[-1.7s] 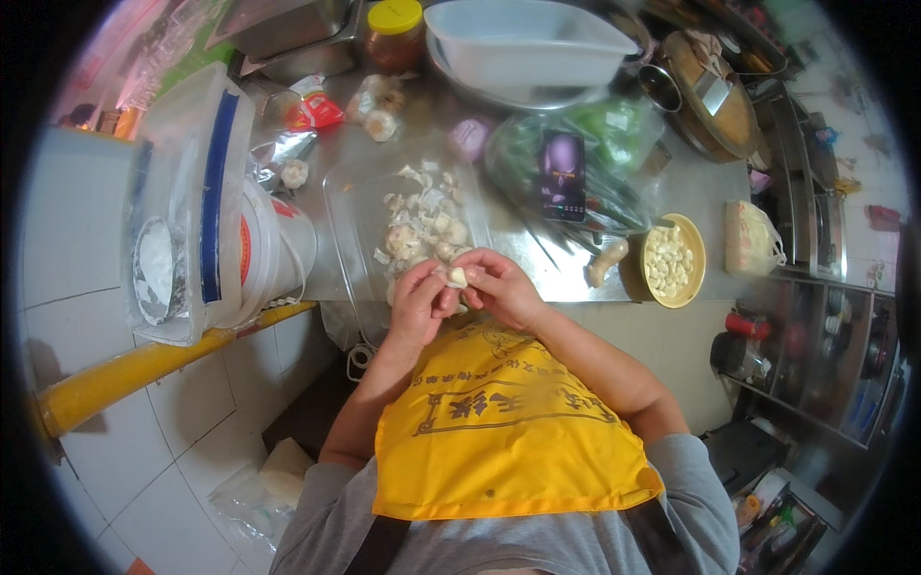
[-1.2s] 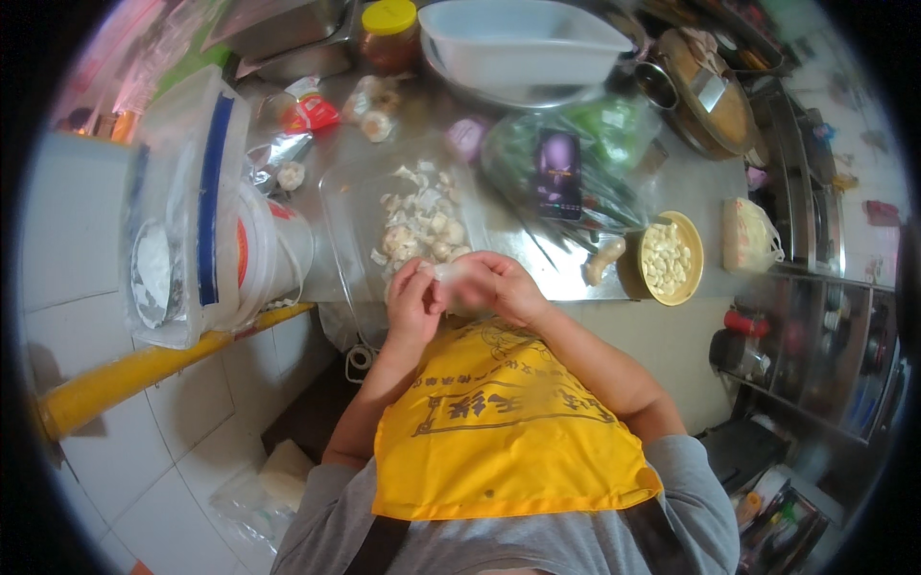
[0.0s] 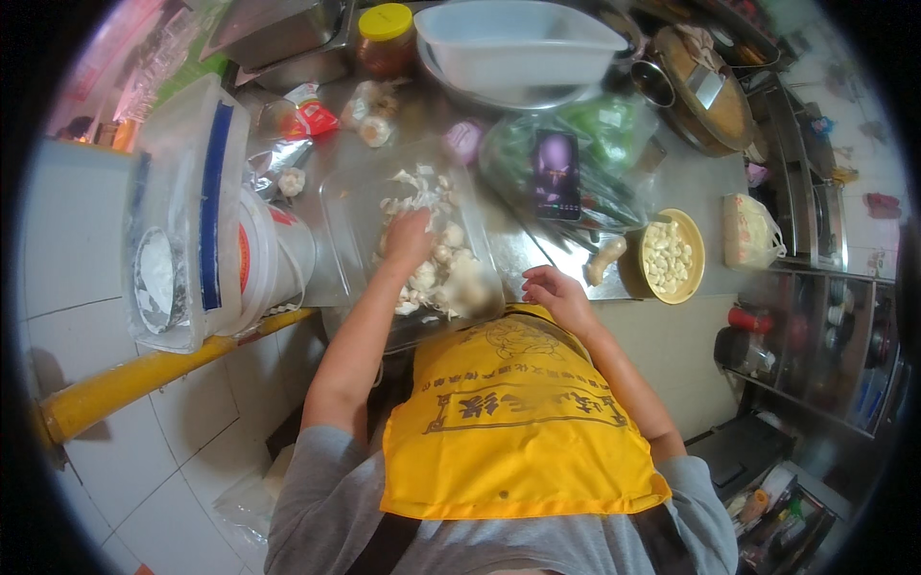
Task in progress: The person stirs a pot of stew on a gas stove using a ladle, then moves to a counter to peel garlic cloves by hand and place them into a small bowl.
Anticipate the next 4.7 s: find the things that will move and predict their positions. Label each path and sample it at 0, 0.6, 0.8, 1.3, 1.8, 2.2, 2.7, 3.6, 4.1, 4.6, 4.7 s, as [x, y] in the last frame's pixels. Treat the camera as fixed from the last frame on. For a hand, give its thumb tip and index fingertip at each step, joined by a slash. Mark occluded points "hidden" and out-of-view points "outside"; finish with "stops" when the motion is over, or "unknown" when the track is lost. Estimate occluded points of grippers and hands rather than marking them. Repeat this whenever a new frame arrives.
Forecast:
garlic clove: hidden hidden hidden hidden hidden [438, 238] [428, 269] [440, 258] [440, 263] stops
left hand: [430, 234]/[429, 217] [445, 257]/[443, 247] [443, 263]/[444, 258] [430, 238]/[423, 228] [402, 188]/[402, 175] [434, 240]/[426, 228] [428, 277]/[422, 262] [435, 266]/[429, 262] stops
right hand: [532, 287]/[527, 278] [449, 261]/[451, 257] [449, 265]/[450, 265] [458, 274]/[459, 273] [473, 287]/[469, 273] [454, 254]/[450, 237] [440, 247]/[435, 248] [451, 261]/[435, 249] [447, 271]/[434, 253] stops

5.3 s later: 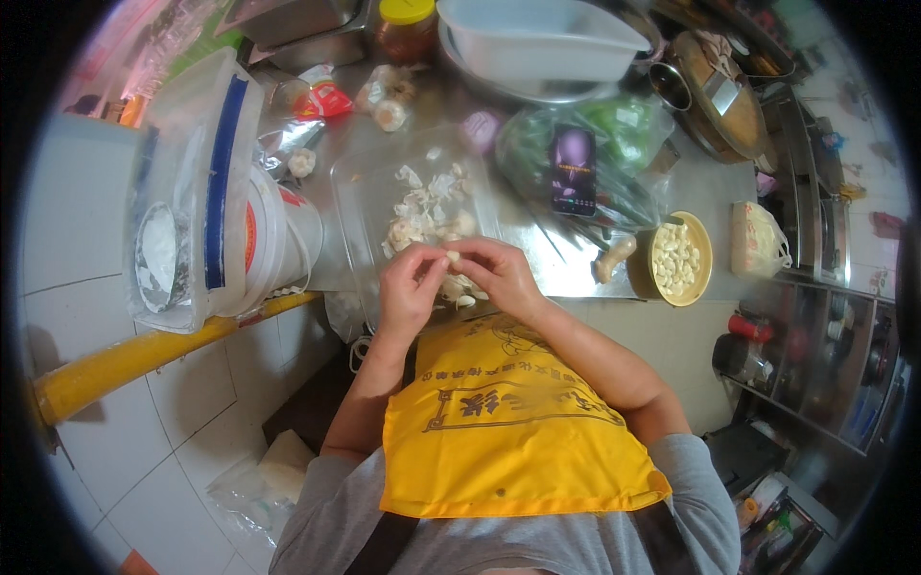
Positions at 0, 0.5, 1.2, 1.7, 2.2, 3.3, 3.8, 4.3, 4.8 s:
left hand: [444, 261]/[444, 257] [444, 264]/[441, 262] [442, 259]/[440, 255] [431, 254]/[431, 251] [434, 255]/[435, 257] [444, 264]/[443, 266] [444, 272]/[443, 271] [443, 272]/[445, 269] [403, 230]/[405, 240]

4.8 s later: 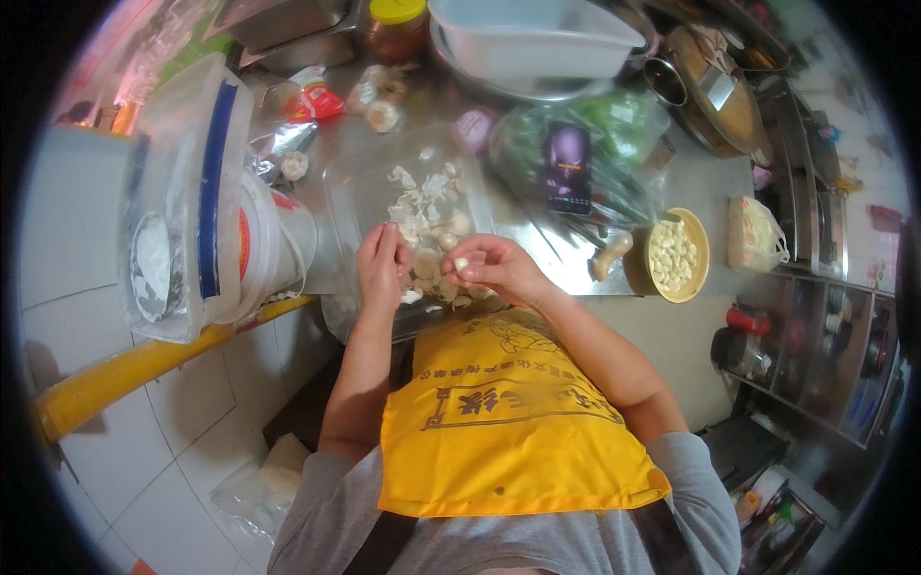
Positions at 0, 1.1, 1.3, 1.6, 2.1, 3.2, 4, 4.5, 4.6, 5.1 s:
garlic clove: [460, 264] [470, 260] [501, 256] hidden hidden hidden hidden hidden hidden hidden
left hand: [397, 233]/[399, 243] [449, 262]/[447, 265] [418, 239]/[418, 243] [399, 202]/[400, 184] [439, 186]/[445, 171] [443, 248]/[445, 260] [427, 243]/[443, 267] [434, 259]/[439, 283] stops
right hand: [465, 272]/[453, 255] [478, 262]/[470, 243] [519, 253]/[502, 237] [667, 259]/[670, 248] [625, 282]/[625, 270] [454, 251]/[453, 243] [457, 245]/[449, 244] outside outside outside

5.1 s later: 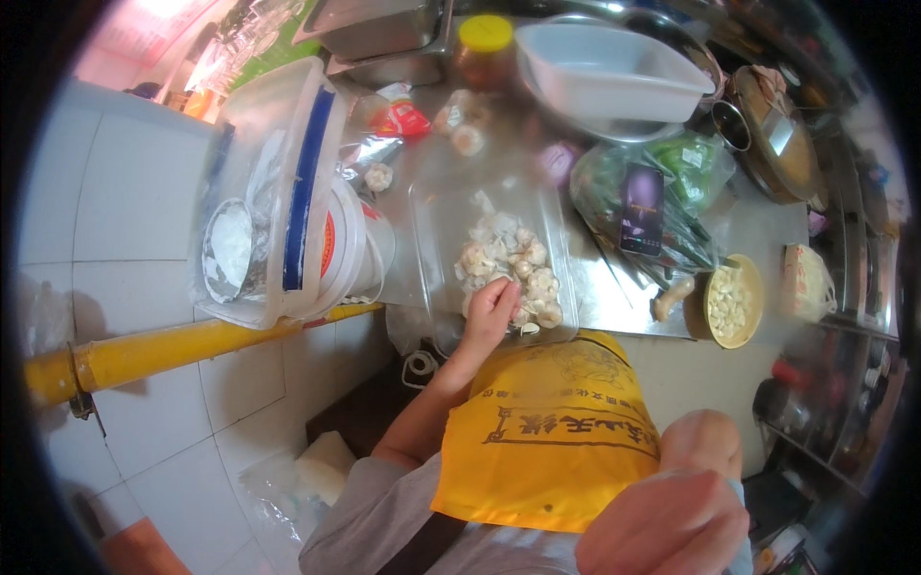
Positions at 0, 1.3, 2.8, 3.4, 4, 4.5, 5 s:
left hand: [513, 285]/[513, 306] [523, 308]/[527, 308] [509, 291]/[507, 282] [518, 312]/[521, 307] [519, 314]/[522, 310] [520, 309]/[521, 309] [514, 305]/[515, 305]
right hand: outside [543, 311]/[538, 298] [540, 308]/[530, 293] [540, 308]/[531, 296] [542, 315]/[531, 303] [540, 315]/[531, 299] [538, 314]/[532, 292]

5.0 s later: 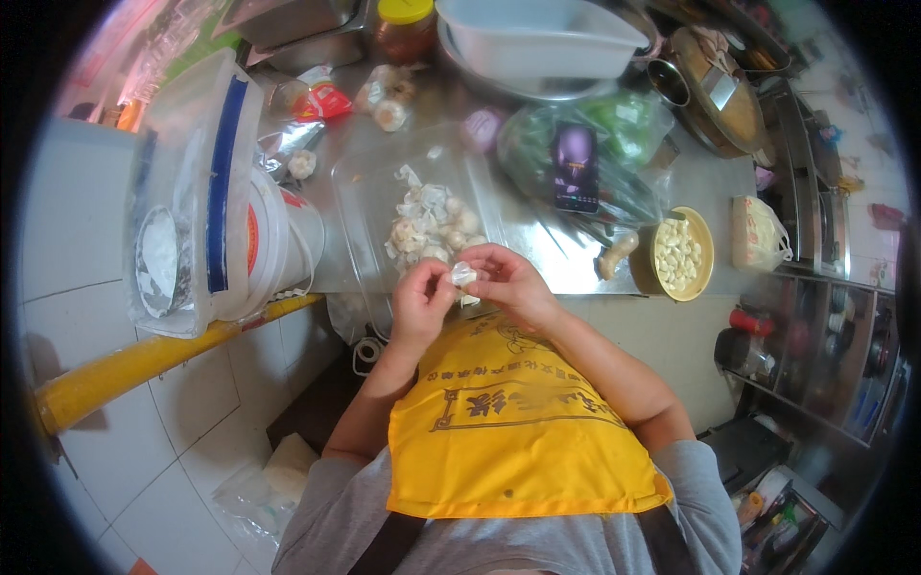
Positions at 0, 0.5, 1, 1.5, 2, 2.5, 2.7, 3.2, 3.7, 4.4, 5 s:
garlic clove: [463, 275] [490, 280] hidden hidden hidden hidden hidden hidden hidden hidden hidden
garlic clove: hidden hidden hidden [461, 279] [444, 282] [443, 273] [442, 281] [454, 293] [457, 275] [472, 273] hidden
left hand: [448, 276]/[449, 276] [408, 245]/[414, 257] [387, 246]/[382, 236] [461, 283]/[457, 272] [435, 272]/[450, 271] [435, 268]/[439, 279] [437, 269]/[444, 284] [438, 289]/[451, 298] [441, 274]/[451, 288] [413, 254]/[415, 258] [477, 310]/[480, 302]
right hand: [472, 283]/[464, 261] [505, 279]/[486, 263] [690, 267]/[694, 258] [570, 277]/[564, 268] [458, 292]/[444, 266] [444, 282]/[448, 276] [447, 285]/[447, 280] [463, 286]/[453, 283] [465, 273]/[448, 268] [480, 280]/[468, 270] outside

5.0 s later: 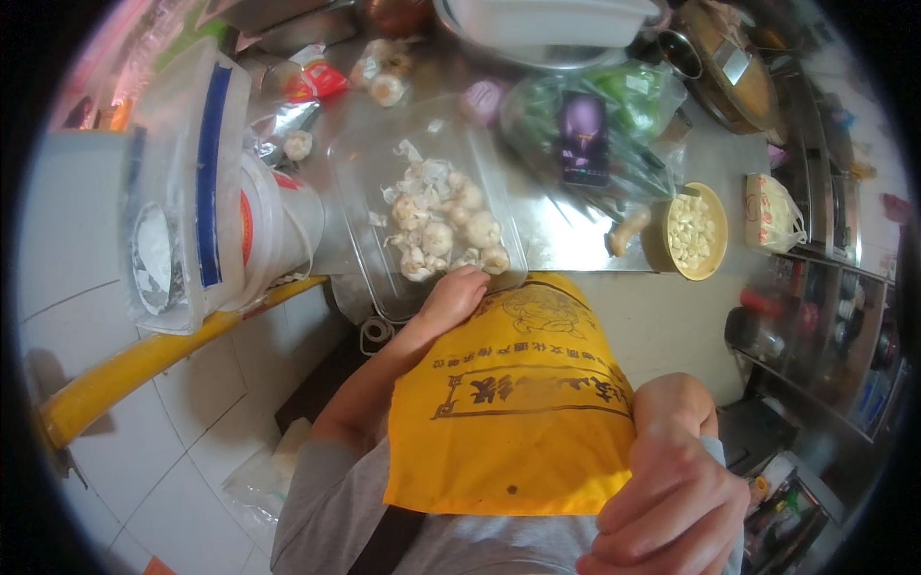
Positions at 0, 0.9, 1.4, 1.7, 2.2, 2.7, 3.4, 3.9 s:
garlic clove: hidden hidden [500, 262] [475, 235] [470, 230] [473, 229] [474, 240] [495, 217]
left hand: [483, 289]/[486, 281] [463, 252]/[466, 250] [437, 235]/[447, 245] [457, 237]/[465, 237] [460, 240]/[462, 239] [447, 246]/[447, 242] [460, 245]/[461, 249] [430, 227]/[434, 233]
right hand: outside outside [516, 291]/[509, 272] [481, 243]/[480, 227] [476, 244]/[479, 229] [488, 227]/[475, 214] [485, 233]/[468, 231] [505, 208]/[491, 207]

